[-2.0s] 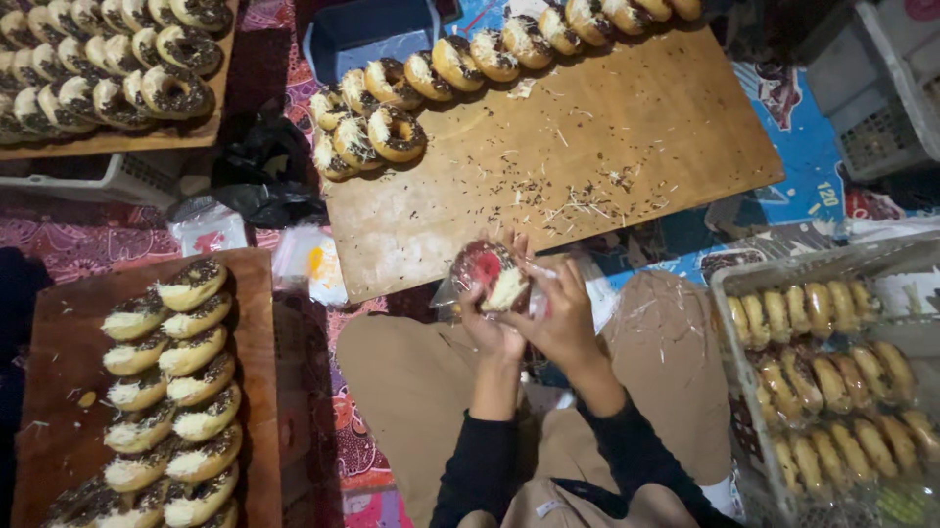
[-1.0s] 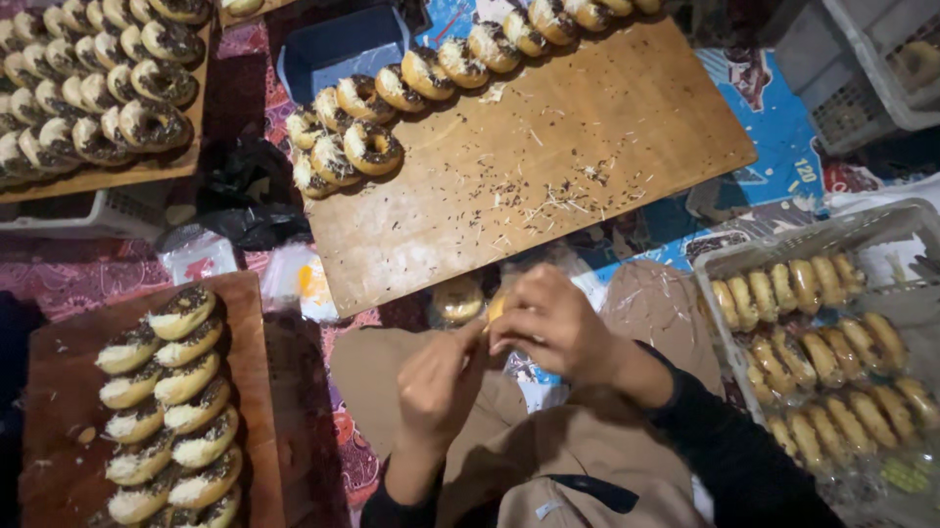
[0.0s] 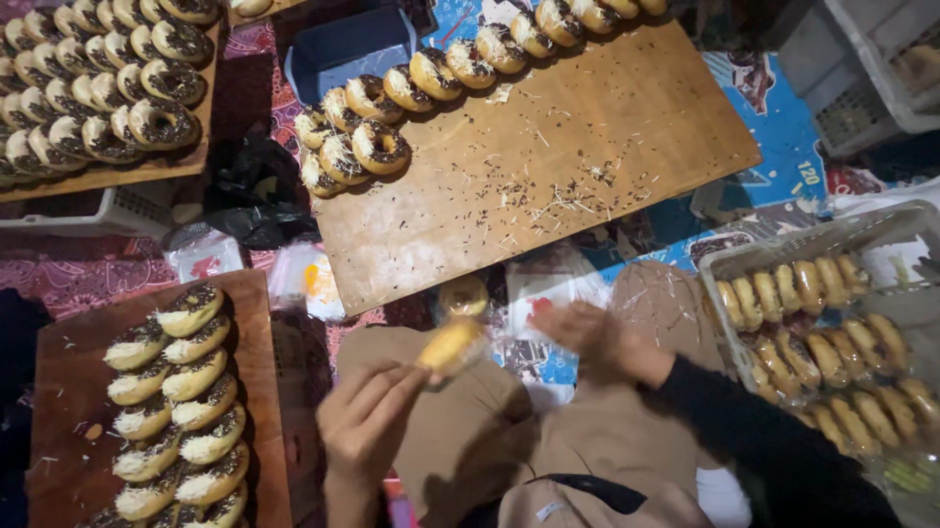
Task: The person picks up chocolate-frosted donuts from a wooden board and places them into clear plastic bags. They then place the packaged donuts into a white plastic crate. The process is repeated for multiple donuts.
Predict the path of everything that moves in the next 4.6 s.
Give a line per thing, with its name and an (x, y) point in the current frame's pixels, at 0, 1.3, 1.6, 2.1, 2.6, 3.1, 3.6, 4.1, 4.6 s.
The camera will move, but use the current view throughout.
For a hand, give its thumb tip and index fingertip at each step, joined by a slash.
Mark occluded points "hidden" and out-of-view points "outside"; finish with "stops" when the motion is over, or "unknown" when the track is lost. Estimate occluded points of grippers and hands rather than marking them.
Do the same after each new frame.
chocolate and cheese donut: (451, 346) (369, 414) (450, 405) (413, 429) (408, 387) (456, 309) stops
clear plastic bag with red logo: (454, 348) (369, 417) (450, 409) (415, 432) (408, 387) (456, 309) stops
clear plastic bag with red logo: (540, 305) (540, 305) (540, 305) (540, 305) (540, 305) (533, 312) (542, 305) (506, 286) (303, 327)
left hand: (420, 378)/(419, 370) (294, 413)/(292, 404) (399, 368)/(401, 370) (358, 422)/(362, 426) (379, 413)/(383, 421) (445, 309)/(418, 309) (509, 313)/(495, 291) (491, 282)/(471, 260) (280, 348)/(295, 330)
right hand: (561, 309)/(564, 300) (571, 307)/(571, 317) (497, 398)/(473, 368) (438, 417)/(420, 382) (439, 392)/(449, 395) (547, 298)/(550, 297) (544, 304)/(548, 304) (515, 308)/(497, 259) (386, 180)/(404, 117)

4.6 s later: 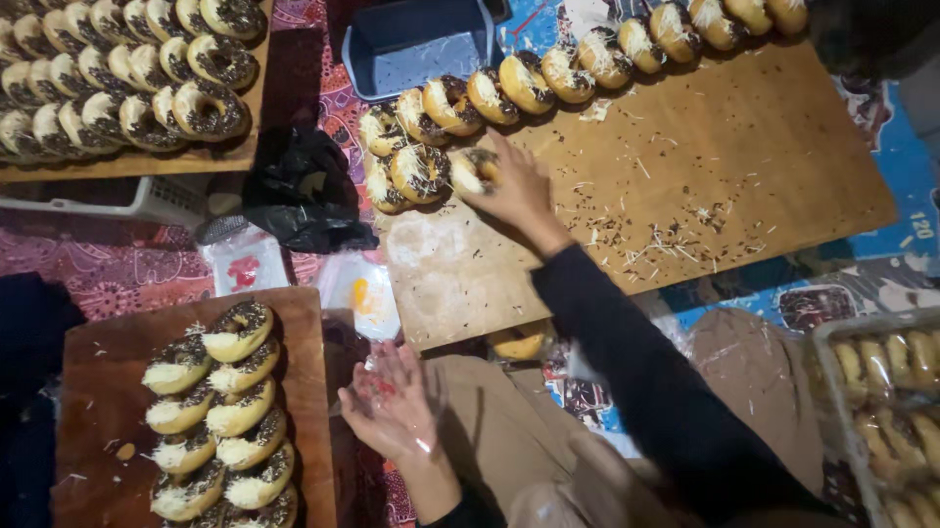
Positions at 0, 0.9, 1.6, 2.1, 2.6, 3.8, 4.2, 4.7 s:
chocolate and cheese donut: (474, 172) (602, 280) (672, 426) (653, 410) (641, 410) hidden (726, 476) (680, 478)
clear plastic bag with red logo: (382, 387) (471, 334) (587, 378) (602, 390) (631, 409) (748, 494) (754, 497) (710, 501)
left hand: (342, 392)/(357, 370) (409, 346)/(445, 299) (533, 363)/(551, 311) (556, 375)/(564, 314) (565, 380)/(578, 310) (664, 449)/(669, 438) (658, 460)/(647, 455) (625, 465)/(615, 437)
right hand: (467, 202)/(496, 133) (584, 306)/(617, 241) (637, 422)/(680, 373) (630, 418)/(668, 364) (608, 417)/(650, 357) (684, 436)/(674, 424) (676, 484)/(676, 461) (647, 500)/(651, 478)

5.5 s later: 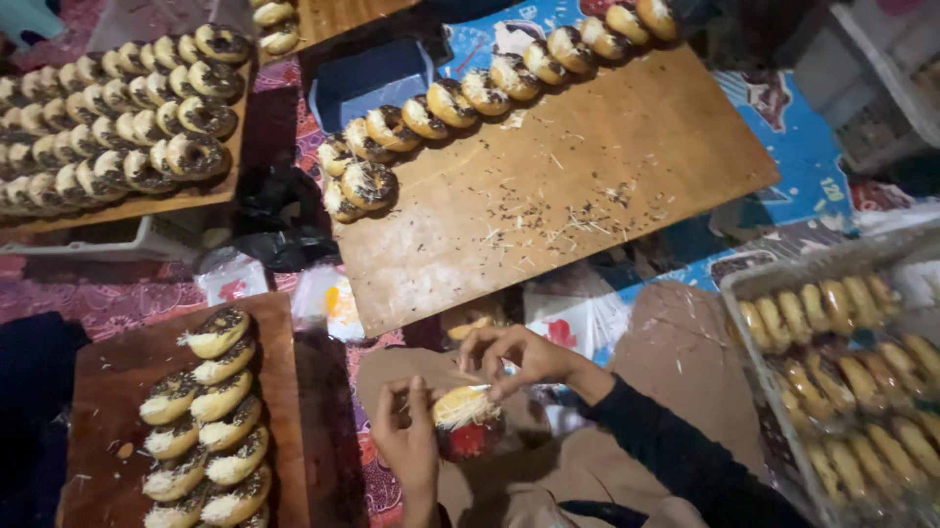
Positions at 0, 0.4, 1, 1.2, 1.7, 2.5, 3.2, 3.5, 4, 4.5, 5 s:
chocolate and cheese donut: (470, 326) (470, 326) (567, 361) (605, 375) (724, 419) hidden hidden hidden hidden hidden hidden
chocolate and cheese donut: (464, 414) (416, 401) (473, 334) (472, 337) (686, 405) hidden hidden hidden hidden hidden hidden
clear plastic bag with red logo: (470, 326) (470, 326) (567, 361) (605, 375) (724, 419) hidden hidden hidden hidden hidden hidden
clear plastic bag with red logo: (466, 422) (416, 401) (473, 334) (472, 337) (686, 405) hidden hidden hidden hidden hidden hidden
clear plastic bag with red logo: (558, 327) (558, 327) (558, 327) (558, 327) (558, 327) (558, 327) (558, 327) (546, 325) (539, 336) (550, 332) (358, 316)
stack of bagged donuts: hidden hidden hidden hidden (676, 469) outside (886, 525) (867, 522) stops
left hand: (411, 379)/(415, 378) (386, 420)/(388, 425) (460, 304)/(444, 296) (486, 312)/(472, 297) (665, 510)/(689, 460) (675, 368)/(687, 339) (450, 351)/(475, 335) (442, 364)/(468, 345) (537, 353)/(508, 327) (551, 322)/(547, 310) (335, 303)/(339, 301)
right hand: (482, 399)/(484, 382) (445, 390)/(455, 401) (464, 318)/(489, 294) (473, 327)/(482, 323) (679, 514)/(737, 408) outside (771, 392)/(779, 365) (557, 309)/(560, 306) (547, 313)/(547, 305) (555, 342)/(548, 333) (407, 264)/(397, 263)

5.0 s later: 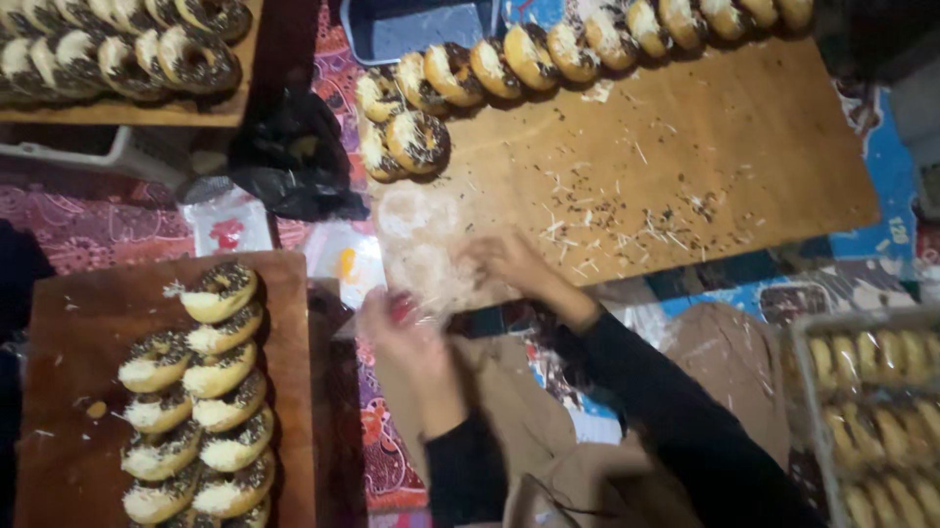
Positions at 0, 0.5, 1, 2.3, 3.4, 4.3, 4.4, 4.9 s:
chocolate and cheese donut: (417, 142) (417, 142) (507, 174) (544, 340) (645, 408) (489, 397) (502, 366) (521, 327)
clear plastic bag with red logo: (397, 311) (396, 344) (435, 338) (548, 351) (659, 405) (489, 397) (503, 366) (521, 327)
left hand: (375, 296)/(378, 293) (343, 343)/(361, 315) (379, 337)/(399, 293) (538, 380)/(564, 300) (629, 460)/(643, 445) (459, 408)/(451, 415) (474, 370)/(466, 372) (610, 341)/(620, 330)
right hand: (465, 261)/(448, 254) (540, 184)/(549, 137) (488, 196)/(538, 159) (565, 391)/(602, 322) (633, 449)/(641, 433) (550, 375)/(551, 377) (578, 341)/(590, 327) (623, 360)/(614, 350)

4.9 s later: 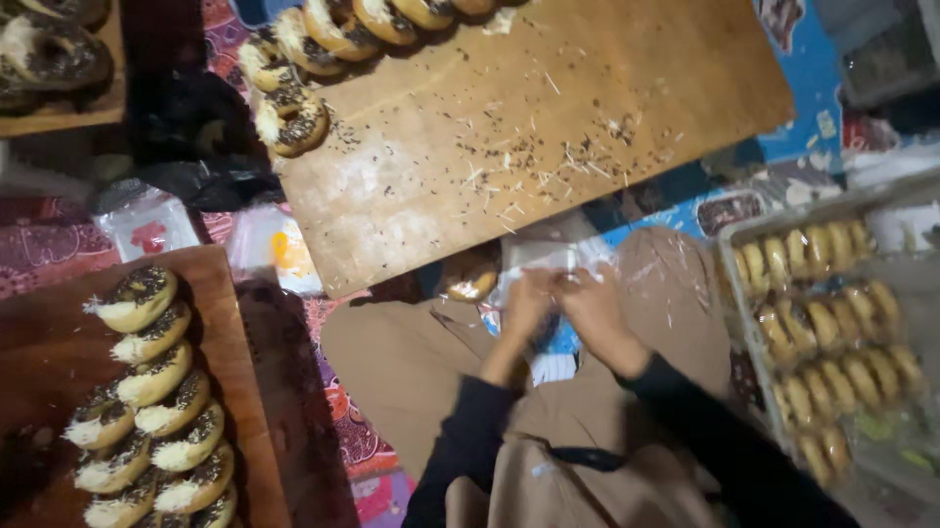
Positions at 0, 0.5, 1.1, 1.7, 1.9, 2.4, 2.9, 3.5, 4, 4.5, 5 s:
chocolate and cheese donut: (291, 122) (291, 122) (291, 122) (496, 203) (501, 290) (469, 284) (533, 294) (533, 334) (459, 371) (430, 354) (477, 284)
clear plastic bag with red logo: (543, 276) (300, 301) (314, 329) (384, 256) (432, 263) (464, 291) (526, 301) (538, 339) (463, 385) (431, 354) (477, 284)
left hand: (555, 282)/(565, 270) (281, 294)/(283, 289) (276, 327)/(291, 305) (329, 273)/(366, 239) (387, 280)/(414, 233) (451, 310)/(470, 237) (482, 318)/(467, 282) (549, 378)/(541, 378) (413, 337)/(412, 332) (408, 374)/(405, 381) (480, 277)/(464, 269)
right hand: (569, 298)/(560, 290) (347, 224)/(353, 221) (500, 167)/(516, 79) (481, 239)/(514, 177) (503, 331)/(527, 266) (494, 333)/(521, 273) (546, 342)/(538, 331) (557, 393)/(559, 372) (568, 350)/(535, 296) (471, 352)/(475, 359) (537, 273)/(542, 274)

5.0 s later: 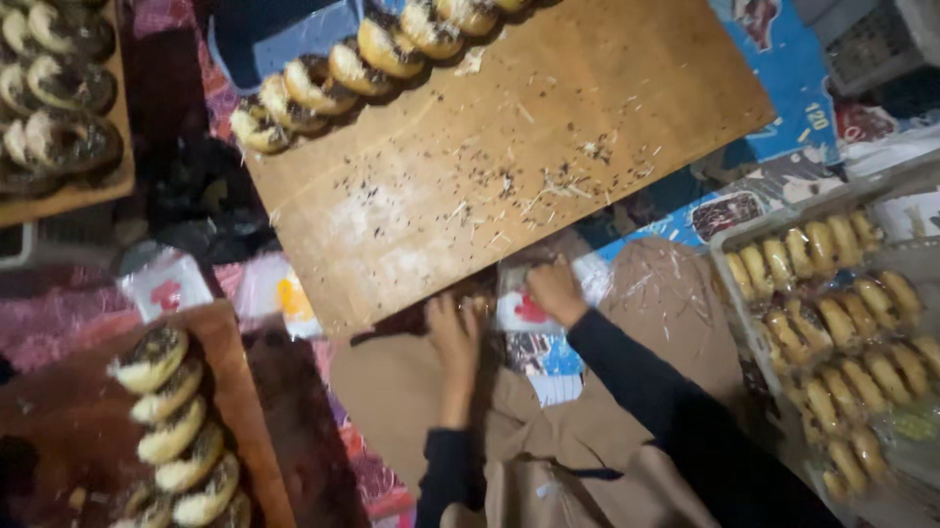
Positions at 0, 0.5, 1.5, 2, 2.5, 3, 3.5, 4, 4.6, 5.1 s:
chocolate and cheese donut: hidden hidden (616, 96) (527, 296) (450, 347) (518, 336) (539, 381) (429, 441) (429, 389) (463, 310)
clear plastic bag with red logo: (527, 301) (555, 265) (414, 306) (437, 279) (433, 338) (505, 331) (538, 376) (430, 449) (429, 389) (463, 310)
left hand: (472, 304)/(457, 296) (548, 239)/(520, 215) (365, 295)/(371, 276) (378, 291)/(408, 247) (404, 348)/(407, 273) (480, 358)/(444, 316) (524, 410)/(516, 411) (391, 445)/(392, 439) (402, 405)/(403, 413) (456, 318)/(437, 304)
right hand: (532, 293)/(537, 292) (561, 278)/(569, 214) (606, 143)/(665, 48) (520, 331)/(599, 204) (466, 392)/(510, 293) (510, 362)/(501, 307) (540, 419)/(530, 400) (555, 330)/(542, 305) (483, 380)/(483, 380) (527, 290)/(530, 291)

